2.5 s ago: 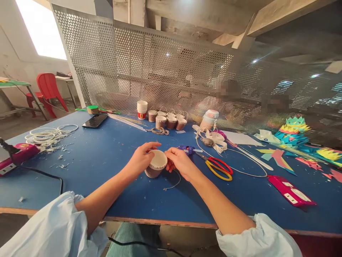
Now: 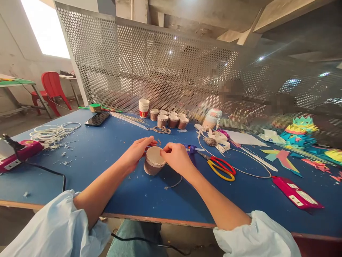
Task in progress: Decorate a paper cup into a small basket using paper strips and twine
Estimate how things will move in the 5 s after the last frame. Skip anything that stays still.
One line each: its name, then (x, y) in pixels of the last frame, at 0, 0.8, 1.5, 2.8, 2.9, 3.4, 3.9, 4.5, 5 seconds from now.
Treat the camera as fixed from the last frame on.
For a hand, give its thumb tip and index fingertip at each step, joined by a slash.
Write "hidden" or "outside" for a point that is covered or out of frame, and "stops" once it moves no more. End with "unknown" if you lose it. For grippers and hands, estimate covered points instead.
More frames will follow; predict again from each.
left hand: (157, 137)/(158, 144) (158, 139)/(162, 148) (145, 131)/(154, 139) (141, 138)/(141, 139) (140, 138)/(139, 138) (131, 133)/(134, 137) unknown
right hand: (161, 152)/(162, 157) (156, 152)/(152, 145) (161, 147)/(157, 148) (167, 157)/(161, 156) (162, 155)/(158, 154) (167, 150)/(163, 154) (165, 153)/(161, 157) (166, 153)/(163, 157) (163, 156)/(158, 155)

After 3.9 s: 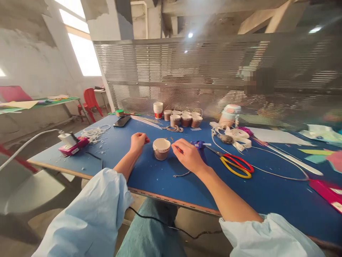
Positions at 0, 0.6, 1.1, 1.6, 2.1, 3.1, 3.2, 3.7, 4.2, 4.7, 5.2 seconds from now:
twine-wrapped paper cup with white lace trim: (161, 149) (161, 149) (161, 149) (164, 149) (166, 152) (164, 154) (165, 155) (166, 154) (167, 154) (165, 152) (164, 142)
right hand: (175, 146)/(172, 150) (176, 146)/(173, 150) (173, 148)/(169, 148) (170, 150)/(166, 151) (173, 149)/(172, 146) (170, 151)/(166, 149) (170, 151)/(166, 150) (172, 151)/(170, 147) (172, 149)/(172, 152) (170, 152)/(172, 153) (170, 151)/(171, 151)

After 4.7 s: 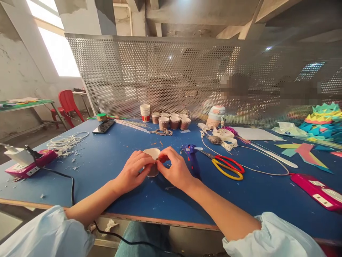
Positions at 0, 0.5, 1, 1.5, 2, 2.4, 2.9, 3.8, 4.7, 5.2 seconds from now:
twine-wrapped paper cup with white lace trim: (152, 161) (151, 150) (151, 148) (153, 146) (153, 151) (155, 159) (155, 157) (154, 154) (152, 156) (154, 158)
left hand: (151, 164)/(156, 164) (148, 164)/(155, 162) (146, 166)/(151, 166) (143, 161)/(149, 162) (148, 161)/(152, 161) (150, 158)/(154, 159) (153, 159)/(151, 161) (151, 160)/(155, 155) (149, 158)/(151, 158) (150, 158)/(153, 159)
right hand: (158, 161)/(160, 161) (158, 160)/(159, 161) (163, 163)/(154, 160) (164, 162)/(156, 159) (160, 158)/(157, 160) (160, 157)/(156, 155) (160, 156)/(158, 160) (157, 157)/(158, 160) (162, 156)/(163, 157) (160, 155)/(158, 159)

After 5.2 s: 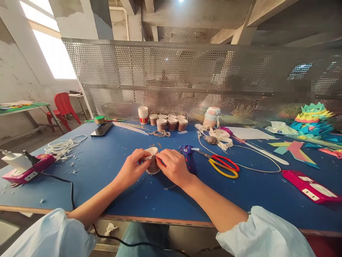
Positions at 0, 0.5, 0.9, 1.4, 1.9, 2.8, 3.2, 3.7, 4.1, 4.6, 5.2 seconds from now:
twine-wrapped paper cup with white lace trim: (152, 160) (155, 159) (151, 158) (153, 157) (153, 158) (154, 156) (153, 156) (149, 154) (150, 153) (155, 163) (156, 166)
left hand: (149, 159)/(152, 160) (152, 158)/(154, 161) (146, 160)/(150, 156) (148, 159)/(151, 159) (149, 161)/(153, 162) (147, 163)/(155, 159) (146, 154)/(150, 153) (149, 159)/(148, 160) (153, 164)/(154, 164) (154, 161)/(155, 154) (157, 160)/(158, 155)
right hand: (158, 157)/(156, 161) (162, 156)/(161, 161) (160, 159)/(159, 163) (158, 156)/(154, 158) (157, 157)/(154, 161) (157, 159)/(152, 156) (161, 157)/(154, 154) (159, 156)/(157, 155) (154, 156)/(155, 157) (160, 156)/(157, 154) (162, 153)/(161, 156)

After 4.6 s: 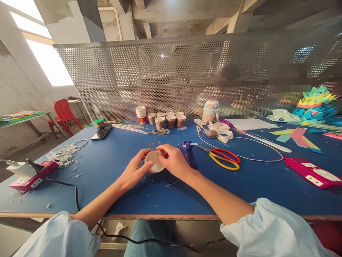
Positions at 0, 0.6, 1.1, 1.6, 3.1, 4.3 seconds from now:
twine-wrapped paper cup with white lace trim: (155, 161) (156, 164) (156, 168) (153, 168) (154, 168) (152, 171)
left hand: (153, 160)/(154, 152) (157, 158)/(157, 153) (162, 159)/(161, 160) (156, 157)/(158, 159) (152, 158)/(155, 160) (153, 166)/(154, 157)
right hand: (159, 155)/(156, 152) (161, 151)/(160, 154) (160, 154)/(161, 157) (159, 153)/(160, 158) (158, 154)/(160, 160) (158, 163)/(154, 166)

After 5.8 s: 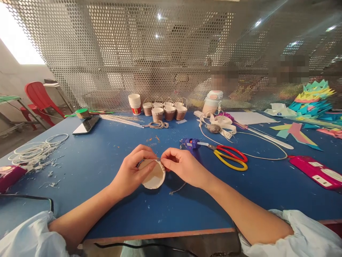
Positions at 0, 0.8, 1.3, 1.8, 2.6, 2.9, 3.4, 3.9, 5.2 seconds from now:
twine-wrapped paper cup with white lace trim: (152, 174) (153, 175) (149, 174) (148, 166) (153, 162) (151, 164) (154, 163) (152, 160) (163, 142)
left hand: (154, 161)/(157, 162) (155, 161)/(158, 164) (149, 161)/(151, 163) (147, 148)/(151, 146) (155, 161)/(152, 164) (155, 169)/(154, 160) (157, 169)/(162, 159) (151, 144)/(151, 140) (160, 144)/(155, 131)
right hand: (160, 160)/(161, 165) (159, 158)/(161, 165) (162, 158)/(159, 161) (161, 164)/(156, 166) (156, 162)/(160, 165) (157, 169)/(157, 165) (160, 166)/(156, 159) (149, 156)/(150, 142) unknown

